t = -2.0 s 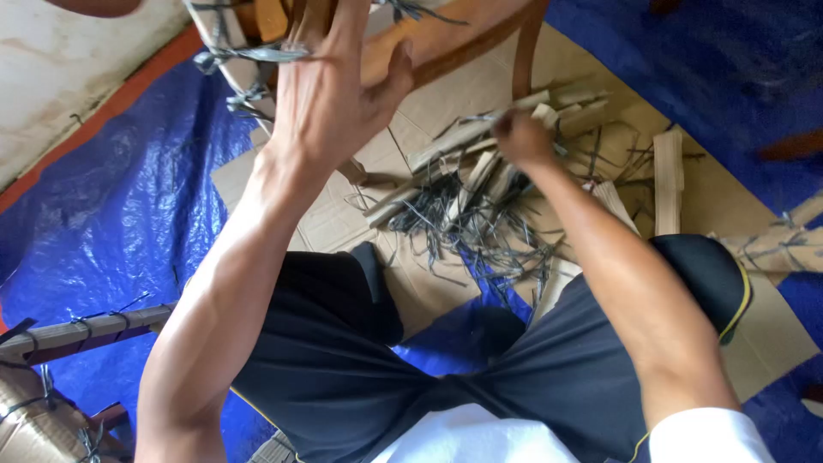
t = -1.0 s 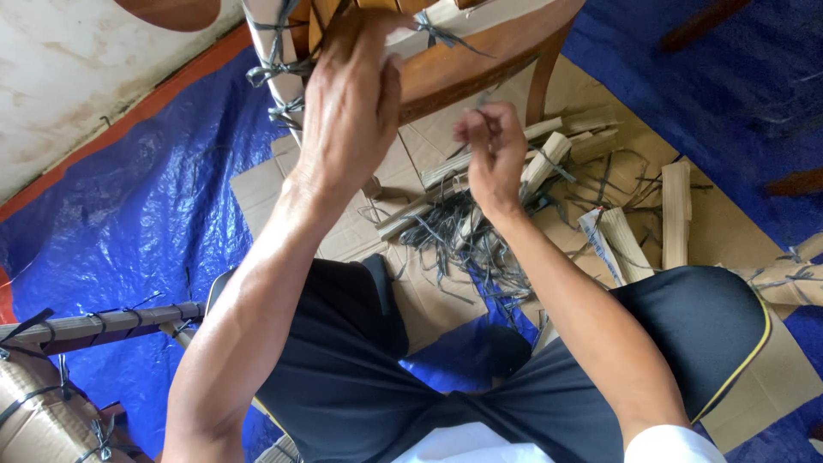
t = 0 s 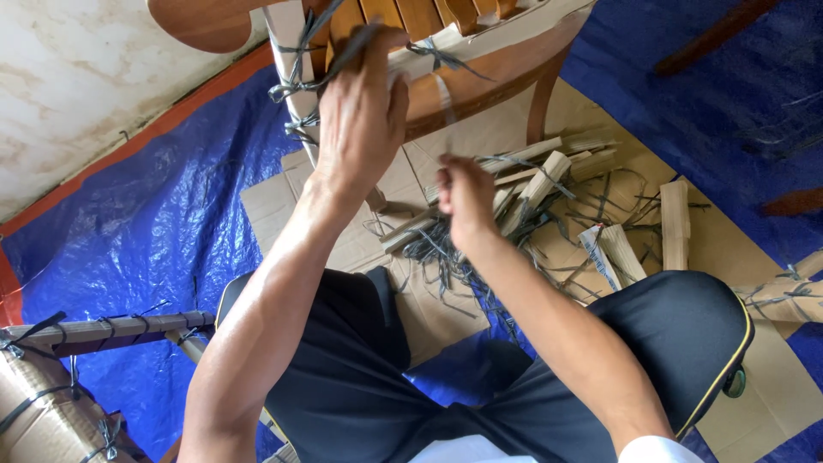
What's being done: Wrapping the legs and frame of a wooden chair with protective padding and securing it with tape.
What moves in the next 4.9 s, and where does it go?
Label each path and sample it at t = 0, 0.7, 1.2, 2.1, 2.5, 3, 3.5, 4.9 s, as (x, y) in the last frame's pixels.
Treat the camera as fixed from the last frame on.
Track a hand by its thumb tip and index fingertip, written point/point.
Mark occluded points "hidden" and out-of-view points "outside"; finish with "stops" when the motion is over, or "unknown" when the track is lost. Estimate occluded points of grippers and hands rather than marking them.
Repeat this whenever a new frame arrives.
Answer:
grey plastic tie strip: (447, 122) (427, 81) (421, 80) (407, 68) (402, 57) (406, 84) (407, 104) (411, 78)
left hand: (394, 71)/(398, 38) (414, 85)/(399, 47) (418, 69)/(407, 25) (396, 90)/(401, 81) (403, 100)/(402, 73) (404, 98)/(398, 63) (399, 72)/(392, 66) (404, 96)/(395, 88)
right hand: (448, 163)/(441, 161) (418, 85)/(414, 82) (417, 90)/(409, 100) (422, 33)/(413, 45) outside/(371, 3) (420, 112)/(416, 93) (411, 139)/(398, 134) (434, 83)/(425, 80)

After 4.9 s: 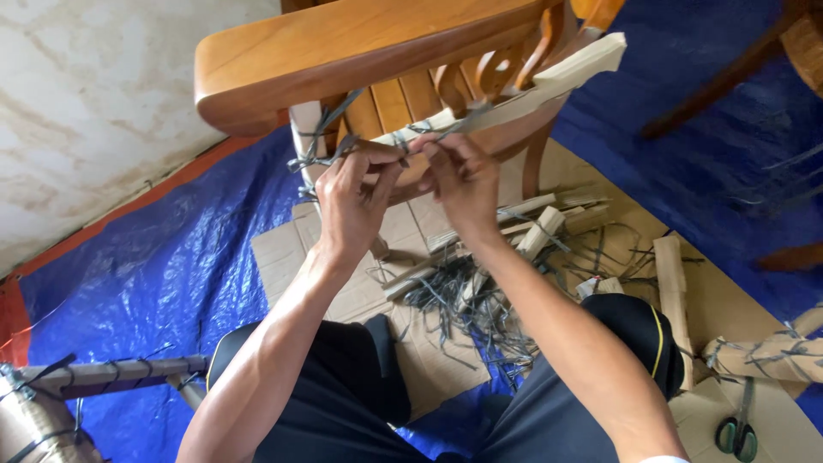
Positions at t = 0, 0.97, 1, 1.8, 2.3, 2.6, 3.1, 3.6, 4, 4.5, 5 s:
left hand: (400, 163)/(392, 157) (396, 166)/(406, 125) (393, 165)/(405, 126) (392, 161)/(396, 128) (393, 145)/(386, 120) (385, 129)/(379, 107) (373, 112)/(391, 101) (394, 150)/(402, 142) (400, 139)/(409, 131) (391, 152)/(393, 146) (396, 150)/(400, 142)
right hand: (428, 149)/(419, 147) (409, 163)/(404, 156) (409, 163)/(404, 155) (411, 156)/(414, 150) (406, 157)/(416, 158) (405, 159)/(411, 154) (419, 178)/(420, 179) (419, 138)/(420, 137) (417, 148)/(408, 136) (415, 132)/(410, 137) (412, 134)/(416, 132)

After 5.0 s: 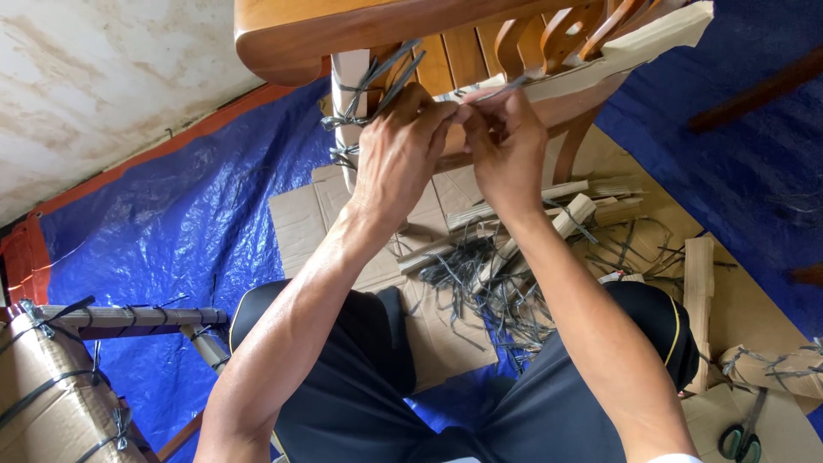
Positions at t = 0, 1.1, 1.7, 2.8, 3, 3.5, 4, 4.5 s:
grey plastic tie strip: (463, 107) (463, 105) (459, 108) (445, 109) (448, 108) (446, 108) (447, 105) (453, 108)
left hand: (442, 121)/(448, 112) (447, 116)/(445, 111) (451, 120)/(444, 114) (442, 129)/(434, 122) (447, 134)/(439, 118) (440, 126)/(431, 118) (439, 131)/(439, 120) (426, 113)/(425, 103)
right hand: (464, 104)/(468, 103) (467, 113)/(464, 111) (467, 102)/(474, 107) (461, 116)/(463, 115) (461, 119)/(455, 120) (459, 120)/(449, 118) (460, 108)/(455, 105) (495, 108)/(494, 121)

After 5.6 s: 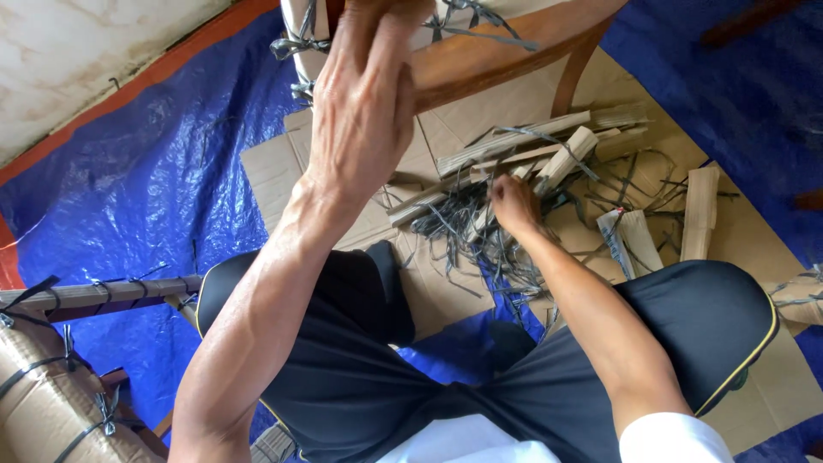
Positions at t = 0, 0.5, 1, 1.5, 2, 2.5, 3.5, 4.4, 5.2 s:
grey plastic tie strip: (494, 190) (424, 90) outside outside (392, 80) (404, 81) (394, 93) (395, 73) (405, 79)
left hand: (388, 69)/(414, 18) (386, 77)/(395, 7) (420, 66)/(398, 1) (445, 56)/outside (390, 61)/(389, 26) (397, 103)/(407, 61) (397, 114)/(405, 102) (370, 66)/(351, 69) (393, 81)/(382, 76)
right hand: (491, 196)/(498, 199) (418, 106)/(410, 103) (410, 48)/(392, 51) (400, 67)/(402, 61) (403, 105)/(395, 110) (434, 92)/(431, 104) (412, 83)/(405, 74) (404, 93)/(397, 82) (409, 78)/(416, 75)

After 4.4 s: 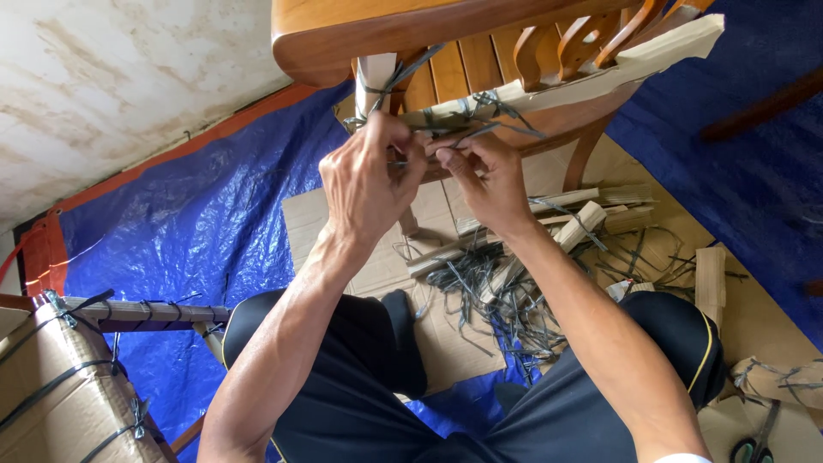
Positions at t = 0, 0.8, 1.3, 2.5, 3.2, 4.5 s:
grey plastic tie strip: (435, 141) (441, 146) (442, 142) (420, 121) (429, 120) (418, 118)
left hand: (416, 136)/(401, 138) (432, 148)/(422, 143) (432, 139)/(431, 132) (436, 165)/(425, 144) (424, 157)/(438, 152) (384, 119)/(392, 104)
right hand: (439, 157)/(435, 148) (443, 144)/(450, 142) (438, 154)/(447, 152) (426, 112)/(429, 112) (437, 96)/(438, 100) (437, 126)/(437, 123)

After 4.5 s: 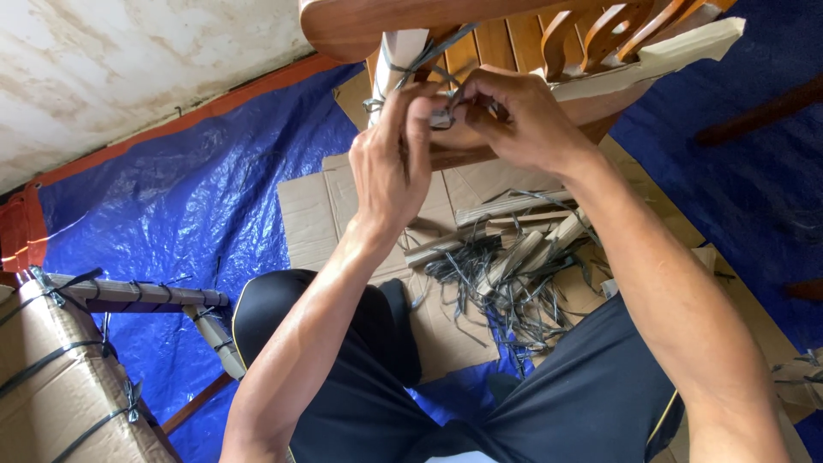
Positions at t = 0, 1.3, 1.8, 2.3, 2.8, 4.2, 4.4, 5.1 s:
grey plastic tie strip: (450, 105) (465, 109) (483, 126) (486, 114) (467, 113) (495, 139) stops
grey plastic tie strip: hidden hidden hidden hidden hidden (521, 303) (532, 296) (713, 217)
left hand: (421, 102)/(429, 87) (450, 131)/(438, 115) (442, 131)/(463, 98) (442, 127)/(442, 112) (441, 113)/(432, 101) (402, 97)/(356, 58) (394, 92)/(359, 45) (375, 85)/(327, 25)
right hand: (464, 115)/(464, 112) (467, 112)/(471, 118) (461, 116)/(471, 108) (460, 119)/(476, 113) (476, 125)/(479, 125) (519, 301)/(531, 300) (532, 290)/(538, 294) (737, 238)/(722, 219)

